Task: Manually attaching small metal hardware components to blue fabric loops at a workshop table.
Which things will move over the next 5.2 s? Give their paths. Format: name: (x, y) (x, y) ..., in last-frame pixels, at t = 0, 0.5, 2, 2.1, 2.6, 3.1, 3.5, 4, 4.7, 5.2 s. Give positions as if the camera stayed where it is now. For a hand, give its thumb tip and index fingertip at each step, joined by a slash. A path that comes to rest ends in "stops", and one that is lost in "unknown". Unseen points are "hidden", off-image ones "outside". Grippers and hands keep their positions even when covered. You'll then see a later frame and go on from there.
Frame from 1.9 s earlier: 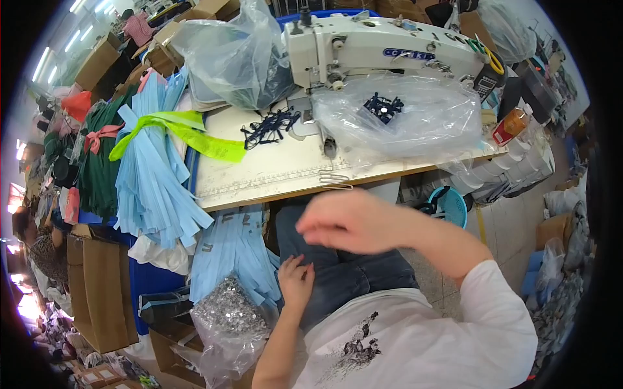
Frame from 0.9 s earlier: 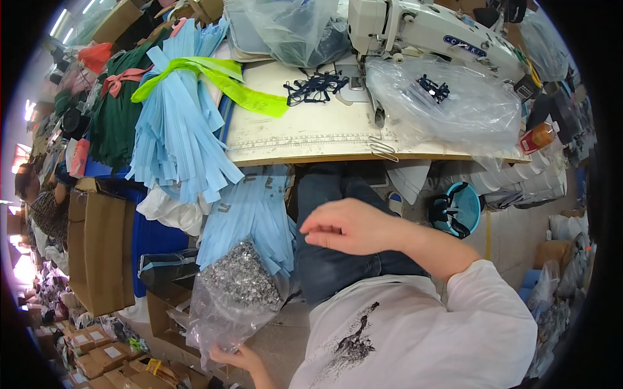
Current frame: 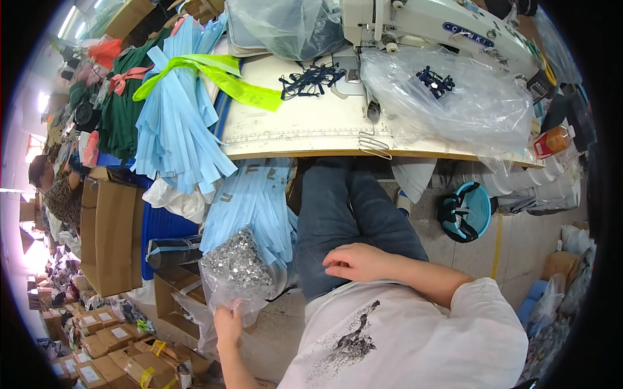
left hand: (238, 309)/(234, 306) (242, 278)/(230, 261) (241, 279)/(236, 264) (236, 276)/(231, 263) (220, 264)/(223, 272) (209, 256)/(214, 256) (206, 257)/(209, 261) (215, 286)/(206, 292) (293, 256)/(304, 263) (385, 246)/(372, 244)
right hand: (331, 273)/(330, 266) (337, 276)/(335, 271) (344, 258)/(340, 257) (344, 257)/(341, 256) (341, 253)/(339, 253) (346, 251)/(342, 251) (346, 248)/(342, 249) (347, 247)/(342, 248) (341, 223)/(315, 245) (370, 207)/(343, 212)

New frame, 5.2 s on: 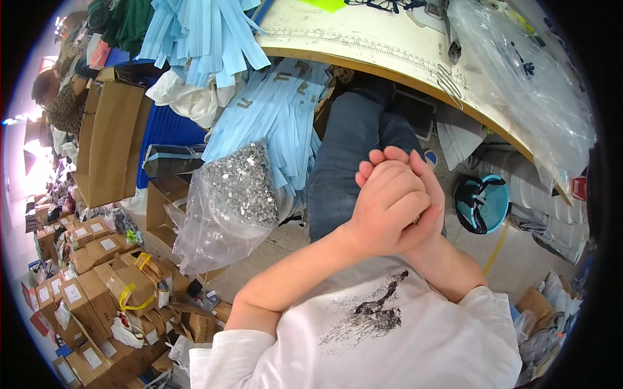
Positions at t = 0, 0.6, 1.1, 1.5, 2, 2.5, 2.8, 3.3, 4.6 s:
handful of small metal sliders: hidden hidden (404, 187) (430, 182) (428, 208) (435, 220) (443, 215) (439, 218) (434, 214)
navy fabric loop: hidden hidden hidden hidden outside outside (386, 59) (389, 189) (399, 189)
left hand: (436, 208)/(426, 201) (423, 198)/(432, 194) (432, 250)/(445, 249) (437, 183)/(435, 178) outside outside (390, 131)/(398, 132) (391, 193)/(395, 181) (392, 184)/(393, 184)
right hand: (423, 155)/(394, 149) (407, 153)/(389, 161) (402, 160)/(390, 164) (428, 147)/(416, 152) (424, 189)/(415, 194) (436, 187)/(426, 215) (443, 185)/(429, 204) (437, 190)/(417, 192) (434, 182)/(423, 197)

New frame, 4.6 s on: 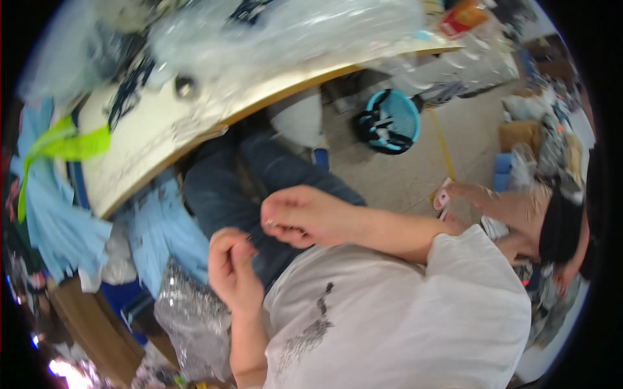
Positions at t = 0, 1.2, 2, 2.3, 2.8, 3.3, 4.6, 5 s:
navy fabric loop: (249, 238) hidden (250, 212) hidden hidden hidden hidden (243, 247)
left hand: (238, 242)/(241, 239) (246, 232)/(244, 232) (249, 231)/(239, 227) (250, 231)/(240, 228) (253, 231)/(244, 227) (249, 233)/(241, 228) (260, 230)/(245, 228) (253, 254)/(240, 241)
right hand: (265, 209)/(270, 227) (250, 215)/(252, 224) (256, 189)/(253, 202) (253, 197)/(254, 207) (257, 193)/(258, 203) (254, 200)/(255, 206) (257, 203)/(263, 208) (247, 216)/(248, 221)

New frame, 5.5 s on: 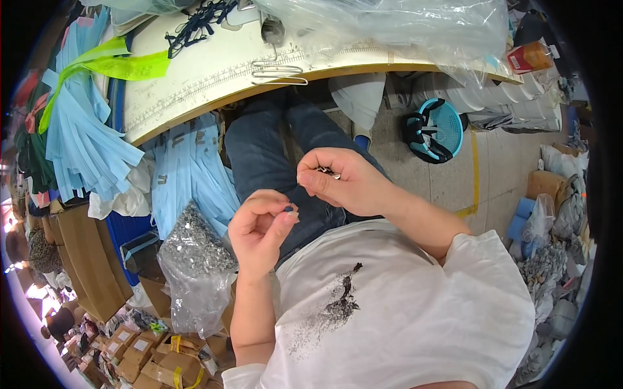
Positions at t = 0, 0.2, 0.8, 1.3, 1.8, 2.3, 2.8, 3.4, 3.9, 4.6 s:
handful of small metal sliders: (328, 172) (327, 176) (322, 178) (330, 164) (337, 174) (343, 183) (334, 195) (343, 201) (346, 200) (339, 180)
navy fabric loop: (288, 209) (296, 196) (292, 192) (296, 184) (295, 180) hidden hidden hidden hidden hidden
navy fabric loop: hidden hidden hidden hidden hidden hidden hidden (156, 53) (273, 193) (304, 192)
left hand: (295, 218)/(285, 202) (297, 208)/(288, 194) (294, 205)/(287, 192) (293, 205)/(284, 191) (292, 210)/(281, 197) outside (182, 32)/(175, 24) (141, 55)/(145, 54) (273, 199)/(273, 189) (304, 201)/(299, 202)
right hand: (302, 180)/(301, 184) (301, 186)/(301, 186) (301, 193)/(300, 188) (307, 168)/(303, 174) (307, 154)/(302, 163) (320, 153)/(311, 167) (315, 174)/(306, 184) (324, 183)/(305, 188) (326, 176)/(308, 184) (314, 180)/(306, 189)

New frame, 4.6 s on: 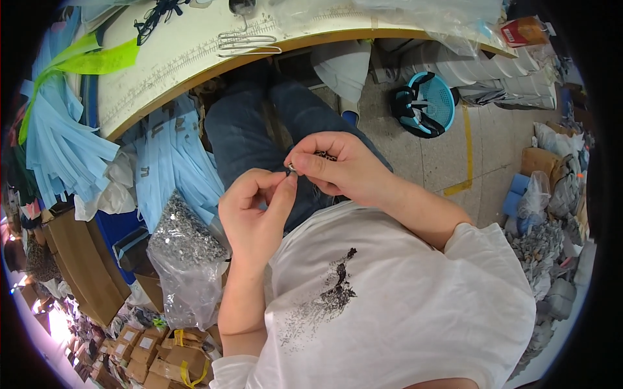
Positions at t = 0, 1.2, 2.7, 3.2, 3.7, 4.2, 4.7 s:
handful of small metal sliders: (325, 157) (325, 154) (324, 150) (325, 138) (327, 150) (321, 153) (329, 136)
navy fabric loop: (288, 172) (268, 189) (271, 180) (286, 168) (290, 163) (287, 165) (292, 156)
left hand: (289, 181)/(283, 183) (283, 176)/(278, 171) (284, 166)/(281, 156) (290, 179)/(278, 169) (293, 176)/(284, 164) (288, 178)/(278, 167) (289, 176)/(279, 159)
right hand: (298, 158)/(290, 168) (297, 156)/(291, 160) (298, 150)/(290, 156) (299, 135)/(295, 145) (297, 152)/(293, 154) (296, 167)/(294, 164) (303, 142)/(296, 146)

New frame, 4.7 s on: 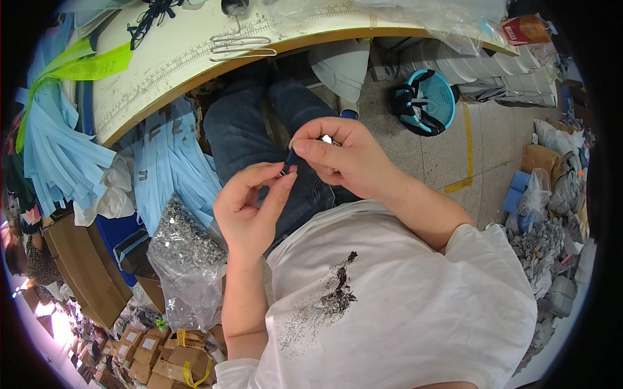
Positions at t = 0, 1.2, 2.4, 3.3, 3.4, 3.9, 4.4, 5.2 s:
handful of small metal sliders: (327, 140) (329, 168) hidden (334, 180) (335, 183) (328, 186) (324, 191) (315, 160)
navy fabric loop: hidden hidden hidden (235, 174) (251, 180) (267, 190) (271, 181) (276, 167)
left hand: (287, 181)/(276, 164) (265, 185)/(265, 166) (154, 20)/(148, 26) (239, 175)/(234, 165) (248, 182)/(246, 171) (261, 193)/(261, 181) (260, 183)/(261, 180) (268, 172)/(267, 171)
right hand: (301, 147)/(294, 150) (301, 134)/(291, 138) (309, 141)/(305, 163) (307, 156)/(289, 171) (306, 156)/(286, 171) (296, 158)/(290, 173) (290, 159)/(290, 174) (288, 156)/(283, 167)

